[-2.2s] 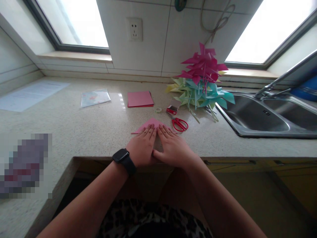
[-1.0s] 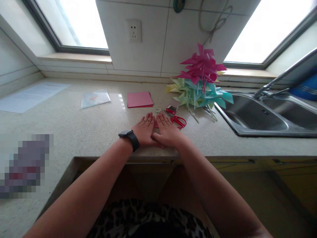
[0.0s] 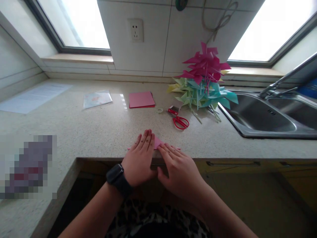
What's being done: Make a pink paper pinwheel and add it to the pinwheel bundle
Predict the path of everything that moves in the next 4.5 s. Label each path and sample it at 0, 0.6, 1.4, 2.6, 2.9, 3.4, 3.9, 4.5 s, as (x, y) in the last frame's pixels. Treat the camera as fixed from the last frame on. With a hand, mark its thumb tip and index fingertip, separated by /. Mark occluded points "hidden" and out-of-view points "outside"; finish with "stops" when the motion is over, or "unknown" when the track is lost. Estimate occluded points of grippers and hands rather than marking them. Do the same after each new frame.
pink paper rolled into a stick: (157, 143) (154, 143) (154, 140) (154, 138) (154, 138) (154, 136) (154, 136) (152, 133)
left hand: (156, 166)/(155, 137) (150, 165)/(151, 144) (151, 158)/(150, 134) (154, 151)/(150, 127) (150, 153)/(152, 131) (156, 160)/(153, 134) (152, 137)/(151, 135) (152, 132)/(152, 135)
right hand: (161, 168)/(158, 148) (160, 167)/(158, 145) (152, 154)/(159, 133) (156, 151)/(158, 134) (154, 154)/(158, 135) unknown

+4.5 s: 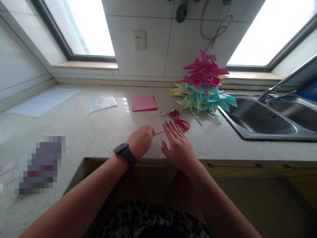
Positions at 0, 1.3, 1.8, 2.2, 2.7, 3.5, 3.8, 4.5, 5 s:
pink paper rolled into a stick: (155, 134) (147, 144) (142, 139) (139, 134) (135, 128) stops
small roll of clear tape: (162, 114) (162, 114) (162, 114) (161, 112) (143, 126) stops
left hand: (154, 134)/(155, 136) (148, 142)/(150, 144) (145, 138)/(145, 140) (141, 131)/(141, 134) (137, 128)/(137, 129) (139, 130)/(138, 129) (139, 129)/(138, 130) (138, 129)/(138, 131) (136, 128)/(136, 128)
right hand: (166, 143)/(163, 124) (147, 141)/(148, 145) (150, 131)/(151, 134) (161, 116)/(161, 116) (145, 126)/(145, 125) (143, 130)/(146, 127) (143, 131)/(147, 128) (142, 129)/(139, 125) (143, 125)/(145, 125)

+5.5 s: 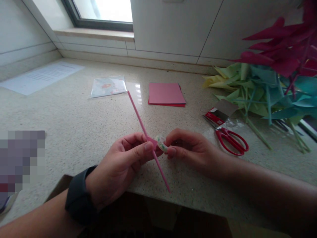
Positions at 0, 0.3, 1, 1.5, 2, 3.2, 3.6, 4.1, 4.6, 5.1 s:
pink paper rolled into a stick: (150, 143) (150, 142) (151, 149) (151, 150) (153, 152) (153, 149) (153, 150) (155, 152) (157, 152) (158, 152)
small roll of clear tape: (162, 144) (166, 141) (166, 153) (168, 153) (171, 159) (174, 151) (179, 145) (168, 149) (175, 156) (176, 159)
left hand: (154, 144)/(153, 144) (154, 144)/(152, 143) (158, 150)/(156, 148) (156, 150)/(155, 148) (158, 153)/(157, 152) (160, 154)/(158, 151) (159, 154)/(157, 154) (161, 151)/(158, 152) (164, 158)/(164, 153) (164, 160)/(163, 155)
right hand: (166, 152)/(166, 151) (173, 141)/(171, 156) (172, 153)/(167, 163) (175, 155)/(171, 164) (179, 163)/(180, 169) (174, 152)/(172, 157) (171, 150)/(179, 140) (173, 154)/(172, 149) (177, 158)/(177, 153) (179, 162)/(179, 158)

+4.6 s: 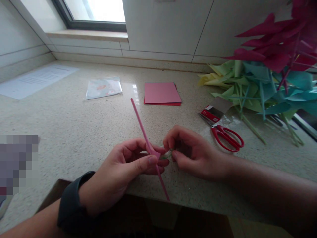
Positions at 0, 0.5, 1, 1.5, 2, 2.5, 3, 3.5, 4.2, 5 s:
right hand: (172, 157)/(171, 152) (174, 161)/(173, 157) (174, 162)/(173, 158) (170, 159)/(172, 155) (176, 161)/(174, 154) (175, 162)/(175, 154) (175, 159)/(175, 154) stops

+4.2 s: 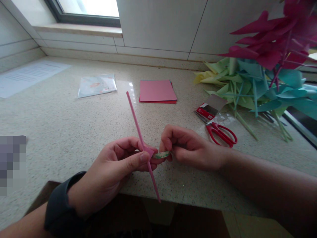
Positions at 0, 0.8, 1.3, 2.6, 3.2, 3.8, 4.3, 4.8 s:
pink paper rolled into a stick: (145, 149) (145, 149) (145, 149) (139, 143) (138, 142) (135, 146) (139, 145) (142, 144)
small roll of clear tape: (161, 155) (161, 155) (161, 154) (155, 143) (154, 143) (154, 146) (165, 141) hidden
left hand: (152, 155)/(151, 152) (153, 155)/(152, 152) (152, 155)/(150, 153) (146, 147)/(144, 145) (144, 146)/(143, 145) (140, 146)/(141, 144) (145, 144)/(145, 147) (148, 147)/(146, 150)
right hand: (171, 156)/(171, 152) (170, 156)/(171, 151) (171, 153)/(170, 150) (162, 141)/(167, 141) (163, 138)/(168, 140) (163, 148)/(158, 140) (166, 147)/(159, 142) (163, 153)/(153, 155)

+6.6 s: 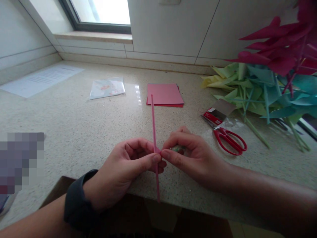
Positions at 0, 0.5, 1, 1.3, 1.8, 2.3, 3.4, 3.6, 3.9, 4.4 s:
pink paper rolled into a stick: (156, 149) (159, 147) (158, 146) (159, 145) (163, 143) (162, 144) (161, 144) (161, 144) (161, 146) (164, 145)
small roll of clear tape: (178, 150) (176, 146) (175, 146) (175, 145) (177, 143) (176, 142) (175, 142) (175, 142) (176, 141) (173, 142)
left hand: (161, 157)/(157, 156) (161, 154)/(164, 144) (163, 158)/(165, 139) (163, 157)/(167, 138) (169, 161)/(162, 153) (168, 157)/(169, 154) (167, 157)/(169, 162) (167, 156)/(170, 160) (166, 156)/(172, 160) (165, 158)/(171, 166)
right hand: (160, 152)/(162, 159) (160, 150)/(160, 152) (161, 148)/(161, 153) (161, 148)/(155, 151) (163, 146)/(161, 151) (164, 145)/(158, 150) (164, 146)/(158, 150) (164, 144)/(160, 149) (164, 144)/(159, 146) (163, 147)/(158, 152)

